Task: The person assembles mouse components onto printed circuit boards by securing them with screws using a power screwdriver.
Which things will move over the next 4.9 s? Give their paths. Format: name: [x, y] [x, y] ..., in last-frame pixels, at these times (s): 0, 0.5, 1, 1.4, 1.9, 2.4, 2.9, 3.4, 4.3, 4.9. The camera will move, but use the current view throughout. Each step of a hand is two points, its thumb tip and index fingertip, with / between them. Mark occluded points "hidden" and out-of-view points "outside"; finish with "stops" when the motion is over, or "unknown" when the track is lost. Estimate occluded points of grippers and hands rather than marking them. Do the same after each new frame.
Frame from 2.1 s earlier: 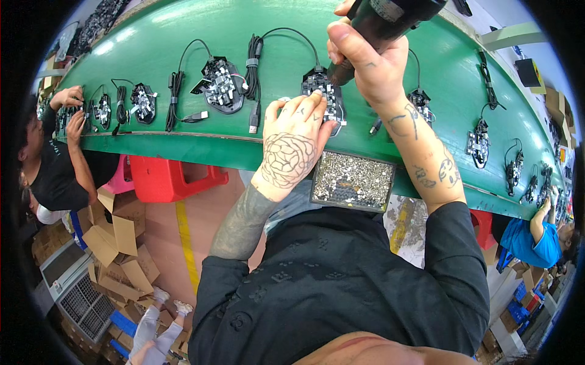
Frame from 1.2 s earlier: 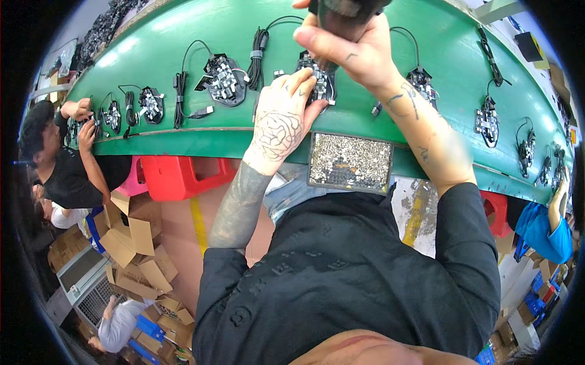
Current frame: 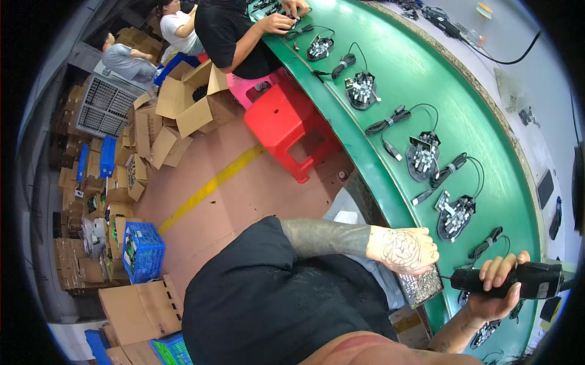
black power screwdriver: [512, 280] [518, 282] [520, 280] [521, 279] [525, 217] [524, 213] [527, 217] [522, 207] [509, 207] [509, 207]
open wired mouse assembly: [455, 217] [455, 217] [455, 217] [455, 217] [459, 222] [460, 225] [461, 228] [462, 227] [462, 224] [465, 228]
left hand: [423, 270]/[423, 258] [429, 258]/[435, 252] [433, 253]/[443, 251] [439, 249]/[450, 244] [444, 238]/[456, 224] [443, 238]/[456, 225] [446, 237]/[456, 229] [448, 241]/[457, 230] [446, 238]/[457, 224] [449, 244]/[461, 229]
right hand: [516, 286]/[518, 252] [526, 314]/[545, 259] [523, 323]/[543, 274] [540, 305]/[552, 255] [515, 203]/[522, 189] [512, 198]/[518, 184] [516, 204]/[521, 191] [501, 193]/[510, 187] [453, 251]/[459, 248] [480, 224]/[477, 219]

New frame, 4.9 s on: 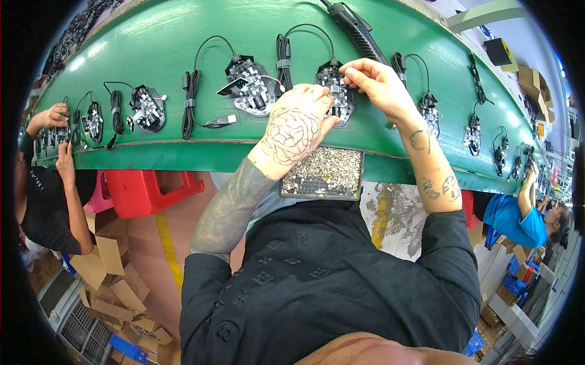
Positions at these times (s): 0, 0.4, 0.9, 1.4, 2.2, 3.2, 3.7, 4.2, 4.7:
black power screwdriver: [358, 35] [358, 35] [358, 35] [358, 35] [372, 30] [449, 24] [382, 27] [377, 72] [285, 50]
open wired mouse assembly: [335, 92] [337, 92] [343, 94] [347, 93] stops
left hand: [335, 120]/[331, 97] [338, 121]/[333, 100] [344, 121]/[338, 103] [348, 124]/[345, 102] [290, 109]/[265, 90] [307, 170]/[302, 161] [289, 174]/[285, 164] [277, 161]/[267, 143] [279, 158]/[280, 141]
right hand: [346, 72]/[340, 70] [353, 73]/[348, 69] [353, 80]/[360, 85] [356, 80]/[368, 87] [373, 44]/[396, 30] [428, 19]/outside [386, 41]/outside [415, 70]/outside [463, 73]/outside

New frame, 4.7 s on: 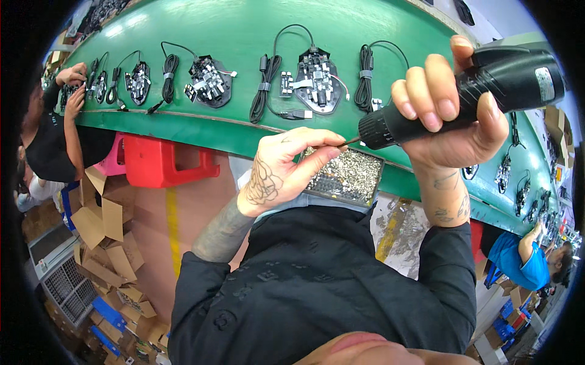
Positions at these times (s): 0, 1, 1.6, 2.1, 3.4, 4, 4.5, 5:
black power screwdriver: [462, 99] [402, 19] [388, 20] [450, 39] [544, 131] [426, 9] [399, 0] [421, 22]
open wired mouse assembly: [317, 80] [323, 87] [327, 89] [331, 91] [340, 91] [348, 93] [354, 96] [366, 91]
left hand: [332, 152]/[337, 138] [317, 113]/[320, 99] [322, 116]/[325, 100] [328, 127]/[329, 109] [336, 146]/[338, 133] [348, 128]/[345, 100] [355, 127]/[352, 103] [365, 120]/[357, 105]
right hand: [502, 116]/[457, 35] [362, 20]/[366, 1] [341, 23]/[352, 8] [498, 16]/outside [533, 162]/[511, 47] [381, 27]/outside [356, 29]/[364, 5] [405, 25]/outside

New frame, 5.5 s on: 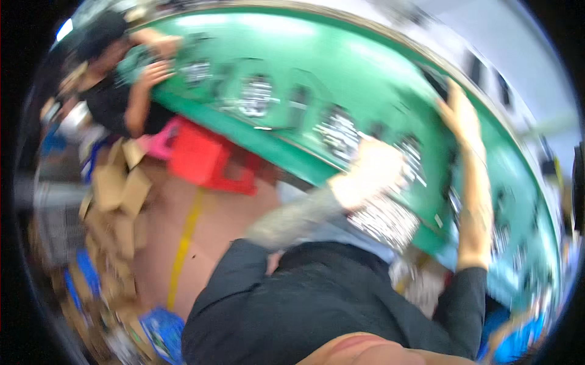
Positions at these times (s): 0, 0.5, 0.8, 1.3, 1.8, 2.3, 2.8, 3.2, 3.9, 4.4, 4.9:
black power screwdriver: [441, 87] [459, 124] [459, 124] [459, 124] [459, 124] [459, 124] [459, 124] [459, 124] [462, 114] [526, 133] [510, 176]
open wired mouse assembly: [407, 162] [417, 168] [419, 170] [421, 170] [424, 173] [426, 178] [428, 176] [426, 180] [434, 186] stops
open wired mouse assembly: [340, 132] [340, 132] [340, 132] [340, 132] [340, 132] [340, 132] [340, 132] [363, 146] [360, 150] [361, 148] [366, 145]
left hand: [401, 188]/[401, 177] [406, 189]/[408, 175] [407, 190]/[408, 176] [410, 192]/[412, 177] [414, 194]/[415, 178] [421, 202]/[418, 187] [423, 198]/[422, 184] [390, 173]/[382, 150] [369, 172]/[362, 148] [370, 172]/[356, 155] [370, 201]/[374, 186]
right hand: [442, 98]/[455, 80] [426, 199]/[425, 187] [432, 159]/[430, 158] [430, 157]/[428, 152] [428, 159]/[432, 167] [437, 166]/[439, 171] [438, 162]/[443, 168] [444, 155]/[455, 160] [455, 111]/[463, 95] [545, 125]/[530, 102] [567, 177]/[542, 122]

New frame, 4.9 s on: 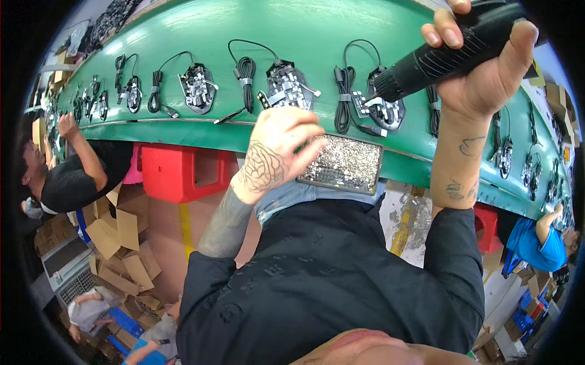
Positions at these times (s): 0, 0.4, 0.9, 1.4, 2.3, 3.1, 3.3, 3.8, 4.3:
black power screwdriver: [452, 53] outside [241, 121] [263, 96] outside [226, 12] [222, 14] [231, 12] [95, 59]
open wired mouse assembly: [289, 88] [289, 88] [289, 88] [289, 88] [302, 91] [304, 92] [305, 92] [307, 90] [304, 84]
left hand: [320, 145]/[317, 128] [323, 157]/[323, 151] [339, 149]/[333, 139] [336, 140]/[328, 130] [302, 114]/[297, 96] [306, 117]/[300, 98] [308, 117]/[301, 98] [316, 118]/[305, 99] [298, 102]/[291, 88]

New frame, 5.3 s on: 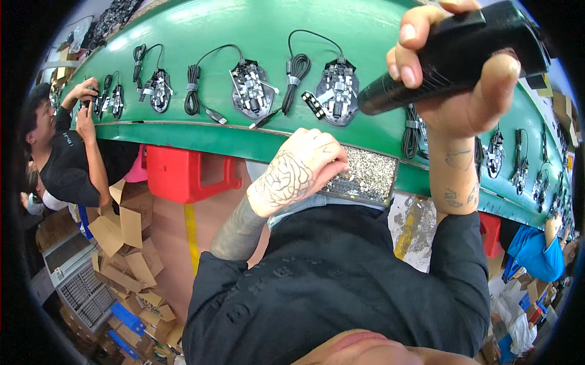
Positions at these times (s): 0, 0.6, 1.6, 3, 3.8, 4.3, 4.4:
black power screwdriver: [448, 62] [467, 102] [421, 33] [427, 9] [398, 27] stops
open wired mouse assembly: [337, 92] [337, 92] [352, 95] stops
left hand: [342, 169]/[339, 161] [351, 153]/[354, 138] [351, 125]/[348, 100] [354, 122]/[354, 100] stops
right hand: [525, 91]/[446, 0] [549, 115]/[497, 35] [450, 27]/outside outside [382, 100]/[387, 95] [371, 74]/[368, 75] [369, 75]/[370, 78]

